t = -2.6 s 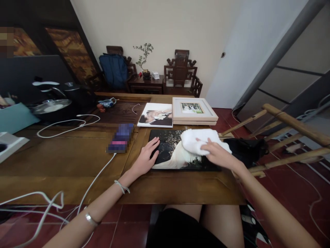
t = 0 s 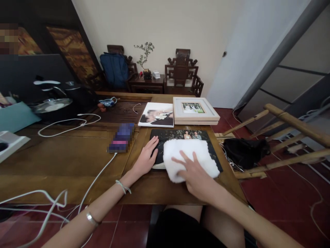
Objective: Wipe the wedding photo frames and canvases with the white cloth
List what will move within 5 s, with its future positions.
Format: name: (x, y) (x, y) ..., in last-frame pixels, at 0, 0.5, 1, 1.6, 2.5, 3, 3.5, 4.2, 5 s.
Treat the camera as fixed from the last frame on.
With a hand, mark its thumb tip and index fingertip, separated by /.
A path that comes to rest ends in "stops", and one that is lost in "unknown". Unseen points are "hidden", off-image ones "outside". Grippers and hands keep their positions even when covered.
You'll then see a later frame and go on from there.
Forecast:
white cloth: (189, 158) (180, 134) (183, 159) (186, 135) (186, 132) (181, 130) (212, 161) (202, 130) (202, 140)
right hand: (193, 181)/(175, 178) (180, 147)/(168, 142) (182, 180)/(167, 177) (180, 148)/(169, 141) (183, 142)/(172, 137) (182, 140)/(172, 137) (223, 184)/(210, 186) (209, 140)/(200, 138) (210, 153)/(196, 151)

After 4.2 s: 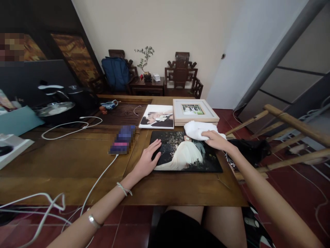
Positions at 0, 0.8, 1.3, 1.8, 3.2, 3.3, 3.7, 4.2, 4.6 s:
white cloth: (202, 131) (202, 141) (205, 154) (197, 147) (184, 135) (185, 145) (185, 167) (180, 133) (189, 178)
right hand: (210, 141)/(200, 139) (210, 154)/(197, 152) (214, 174)/(200, 174) (207, 162)/(192, 161) (185, 148)/(172, 144) (187, 161)/(172, 159) (191, 187)/(173, 185) (179, 146)/(167, 142) (198, 203)/(177, 203)

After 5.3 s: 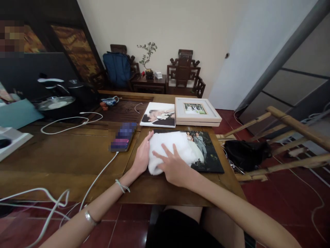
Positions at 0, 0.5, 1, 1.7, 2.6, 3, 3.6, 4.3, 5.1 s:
white cloth: (169, 151) (196, 142) (170, 132) (214, 180) (214, 158) (209, 158) (199, 148) (190, 130) (188, 164)
left hand: (148, 141)/(153, 132) (160, 150)/(164, 141) stops
right hand: (166, 169)/(157, 169) (196, 157)/(184, 153) (170, 140)/(159, 137) (231, 212)/(216, 215) (225, 181)/(215, 181) (223, 179)/(209, 178) (206, 166)/(192, 165) (193, 140)/(182, 139) (195, 188)/(179, 185)

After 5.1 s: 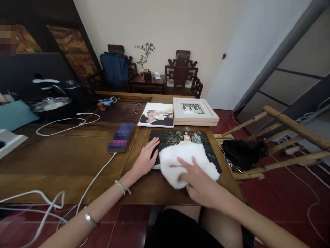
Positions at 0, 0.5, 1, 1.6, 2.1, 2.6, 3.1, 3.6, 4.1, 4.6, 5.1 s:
white cloth: (186, 163) (185, 136) (186, 169) (169, 148) (201, 147) (165, 130) (206, 134) (210, 162) (198, 129) (210, 176) (189, 130)
right hand: (193, 186)/(177, 184) (184, 150)/(173, 145) (193, 195)/(176, 194) (169, 166)/(158, 166) (203, 163)/(191, 161) (163, 137)/(154, 134) (208, 146)/(198, 143) (223, 187)/(211, 189) (201, 139)/(192, 138) (227, 205)/(211, 206) (190, 139)/(181, 138)

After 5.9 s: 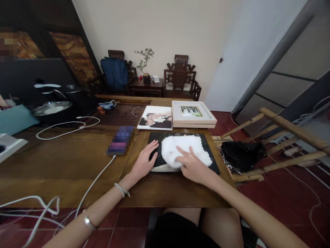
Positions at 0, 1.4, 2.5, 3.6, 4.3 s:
white cloth: (185, 151) (165, 148) (181, 133) (199, 133) (202, 147)
left hand: (157, 152)/(161, 145) (143, 143)/(148, 134) (158, 153)/(161, 145) stops
right hand: (186, 166)/(173, 163) (160, 165)/(154, 164) (181, 144)/(172, 140) (202, 143)/(192, 141) (209, 162)/(198, 162)

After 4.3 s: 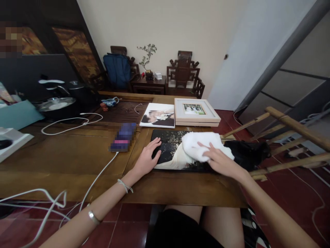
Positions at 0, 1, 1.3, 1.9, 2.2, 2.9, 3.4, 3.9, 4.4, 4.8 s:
white cloth: (205, 146) (196, 148) (190, 132) (188, 158) (184, 132) (187, 152) (169, 150) (207, 144) (168, 130) (202, 131)
right hand: (213, 161)/(200, 161) (202, 164)/(189, 164) (191, 144)/(180, 141) (191, 178)/(177, 176) (181, 142)/(172, 138) (190, 171)/(177, 169) (169, 169)/(157, 169) (209, 160)/(197, 157) (164, 139)/(155, 136) (203, 142)/(194, 140)

